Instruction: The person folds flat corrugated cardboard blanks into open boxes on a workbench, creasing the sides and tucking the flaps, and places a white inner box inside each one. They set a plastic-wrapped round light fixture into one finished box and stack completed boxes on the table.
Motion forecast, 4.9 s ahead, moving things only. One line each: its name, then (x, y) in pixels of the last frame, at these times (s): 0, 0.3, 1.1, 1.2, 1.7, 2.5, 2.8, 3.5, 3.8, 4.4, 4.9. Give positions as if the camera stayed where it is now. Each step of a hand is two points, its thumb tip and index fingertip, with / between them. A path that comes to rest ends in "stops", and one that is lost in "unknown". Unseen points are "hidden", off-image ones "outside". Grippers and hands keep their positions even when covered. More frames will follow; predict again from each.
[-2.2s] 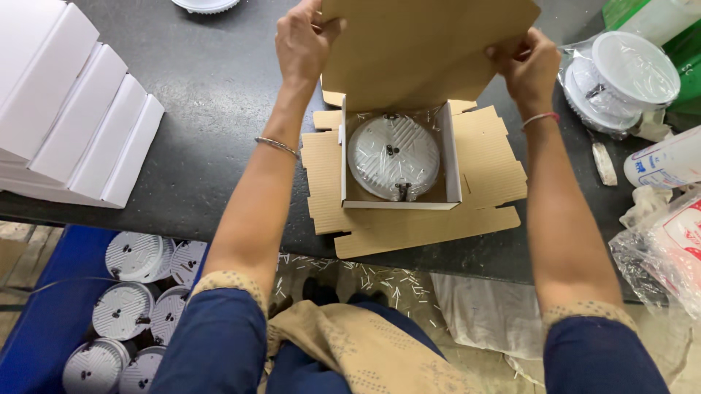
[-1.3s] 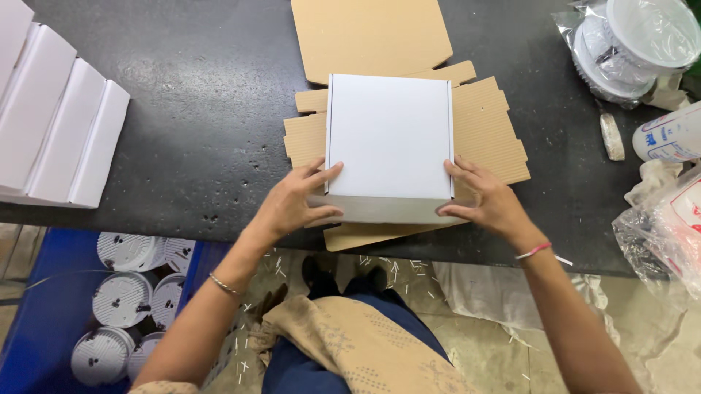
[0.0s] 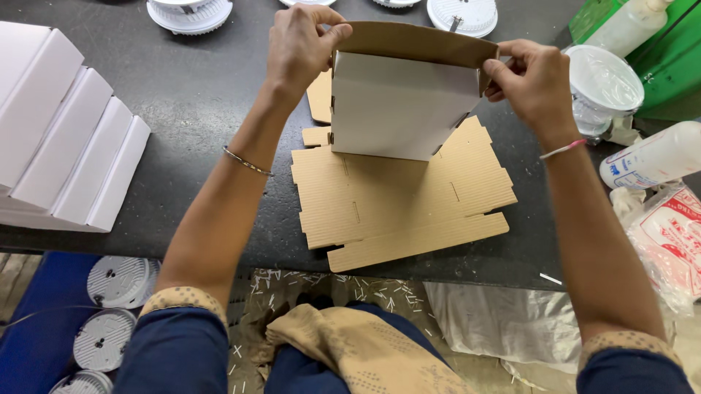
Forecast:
white cardboard box: (403, 98) (404, 99) (400, 102) (398, 101) (398, 99) (398, 99) (398, 99) (393, 195) (293, 139) (28, 44) outside
left hand: (348, 28)/(344, 26) (352, 43)/(345, 31) (337, 105)/(337, 55) (336, 113)/(334, 54) (325, 151)/(311, 132) (332, 216)/(335, 216) (352, 311)/(355, 294) (334, 217)/(330, 204) (181, 208)/(201, 179) (71, 272)/(71, 252) (55, 142)/outside
right hand: (488, 61)/(489, 52) (488, 76)/(496, 53) (435, 118)/(473, 78) (446, 116)/(473, 78) (462, 140)/(473, 105) (376, 274)/(369, 267) (482, 127)/(456, 136) (447, 185)/(437, 179) (357, 143)/(346, 128) (84, 10)/(121, 11) outside

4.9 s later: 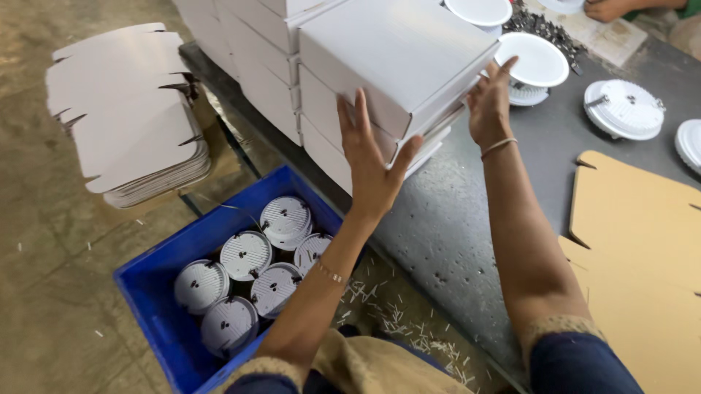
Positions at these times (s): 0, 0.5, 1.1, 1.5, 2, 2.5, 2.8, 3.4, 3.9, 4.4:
white cardboard box: (396, 57) (387, 67) hidden hidden hidden (454, 71) stops
white and brown folding cardboard box: (641, 279) (641, 279) (595, 323) (615, 343) (678, 370) (651, 346) (630, 334) (605, 327) stops
left hand: (414, 140)/(354, 95) (392, 128)/(338, 95) (473, 317)/(465, 283) (465, 279)/(456, 254) (495, 275)/(485, 247) (485, 300)/(489, 286) (511, 310)/(519, 292) (540, 310)/(527, 283) (563, 255)/(554, 232) (578, 263)/(567, 258)
right hand: (516, 56)/(483, 57) (492, 67)/(476, 62) outside outside outside outside outside (611, 363)/(598, 348) (642, 338)/(663, 336) (625, 316)/(631, 321)

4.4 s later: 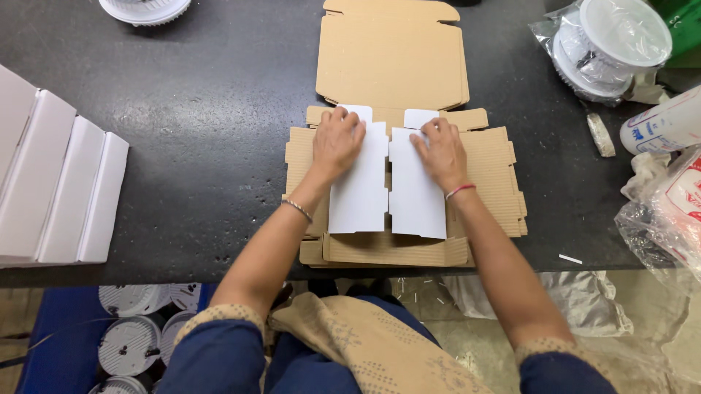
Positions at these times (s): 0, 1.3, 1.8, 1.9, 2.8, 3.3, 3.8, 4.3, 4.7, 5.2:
white and brown folding cardboard box: (388, 170) (392, 165) (392, 163) (391, 163) (407, 165) (407, 164) (433, 162) (434, 157) (420, 164) (399, 153)
left hand: (359, 122)/(354, 122) (351, 233)/(348, 215) (304, 101)/(324, 97) (316, 90)/(337, 92) (355, 137)/(343, 127) (349, 149)/(329, 122) (401, 218)/(399, 194) (394, 208)/(388, 199) (347, 157)/(356, 148) (350, 189)/(356, 190)
right hand: (416, 134)/(425, 132) (394, 275)/(387, 248) (421, 236)/(405, 227) (421, 237)/(406, 227) (399, 248)/(368, 227) (359, 237)/(377, 211) (432, 237)/(428, 217) (414, 224)/(423, 222) (411, 228)/(401, 213) (472, 169)/(470, 165)

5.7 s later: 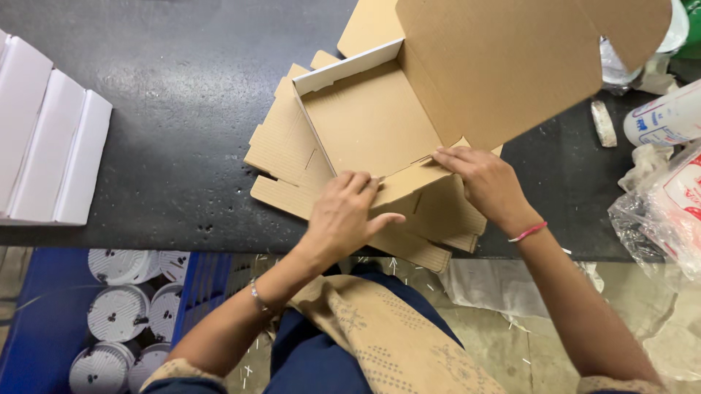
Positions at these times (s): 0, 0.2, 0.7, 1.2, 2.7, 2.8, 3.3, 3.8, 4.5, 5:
white and brown folding cardboard box: (383, 120) (383, 120) (379, 118) (377, 106) (362, 130) (366, 130) (376, 132) (378, 124) (380, 130) (380, 143)
plastic-wrapped round light fixture: (673, 27) (673, 27) (673, 27) (673, 27) outside outside (479, 140) (372, 144) (372, 144) hidden
left hand: (397, 219)/(376, 184) (388, 207)/(380, 182) (381, 192)/(379, 191) (379, 168)/(377, 150) (362, 202)/(385, 186) (364, 203)/(387, 185) (347, 171)/(351, 156) (290, 86)/(264, 60) (322, 95)/(315, 48) (333, 217)/(330, 170)
right hand: (460, 170)/(436, 155) (464, 171)/(427, 159) (478, 162)/(433, 158) (427, 147)/(410, 130) outside outside (545, 103)/(530, 104) (475, 89)/(473, 86) (466, 103)/(462, 75) (443, 207)/(439, 156)

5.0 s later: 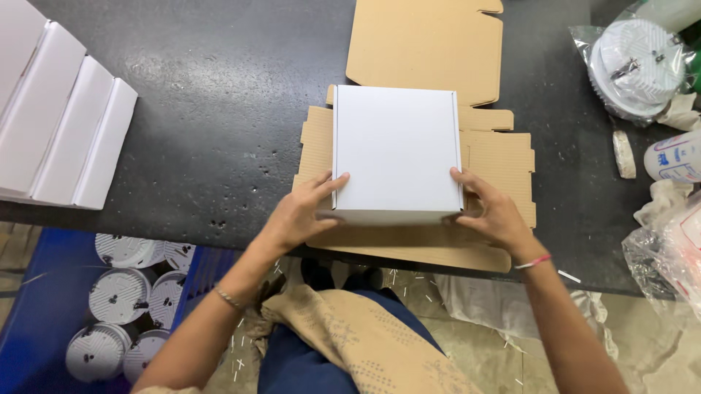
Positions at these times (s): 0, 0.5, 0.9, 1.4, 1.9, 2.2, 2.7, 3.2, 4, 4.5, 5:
white and brown folding cardboard box: (396, 153) (410, 96) (418, 78) (419, 75) (417, 86) (414, 81) (413, 82) (412, 80) (415, 112) (365, 153) outside
left hand: (343, 223)/(345, 176) (348, 85)/(317, 23) (342, 3)/outside outside (345, 79)/(349, 47) (339, 64)/(341, 35) (338, 56)/(335, 28) (333, 51)/(331, 27) (330, 126)/(324, 110) (262, 226)/(240, 202) outside
right hand: (453, 222)/(455, 172) (506, 112)/(524, 70) (537, 48)/(535, 37) (524, 43)/(534, 20) (488, 110)/(507, 85) (509, 117)/(511, 118) (452, 119)/(459, 127) (433, 146)/(432, 148) (477, 130)/(441, 138) (437, 137)/(419, 130) outside

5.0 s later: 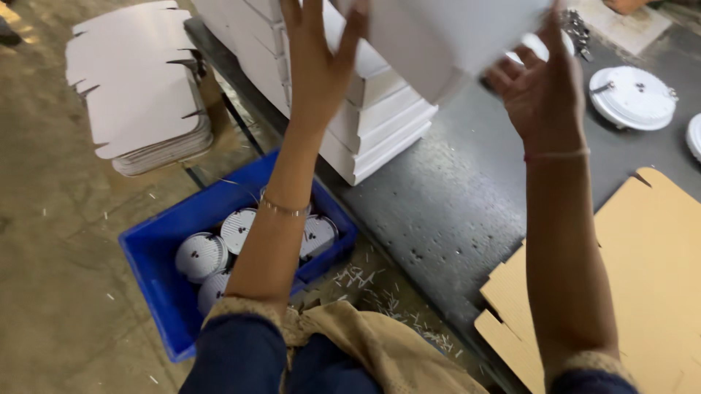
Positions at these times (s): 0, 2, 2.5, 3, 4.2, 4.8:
flat cardboard box blank: (624, 306) (624, 306) (624, 306) (624, 306) (601, 336) (590, 330)
right hand: (560, 23)/(526, 19) outside outside outside outside (558, 391)/(602, 387)

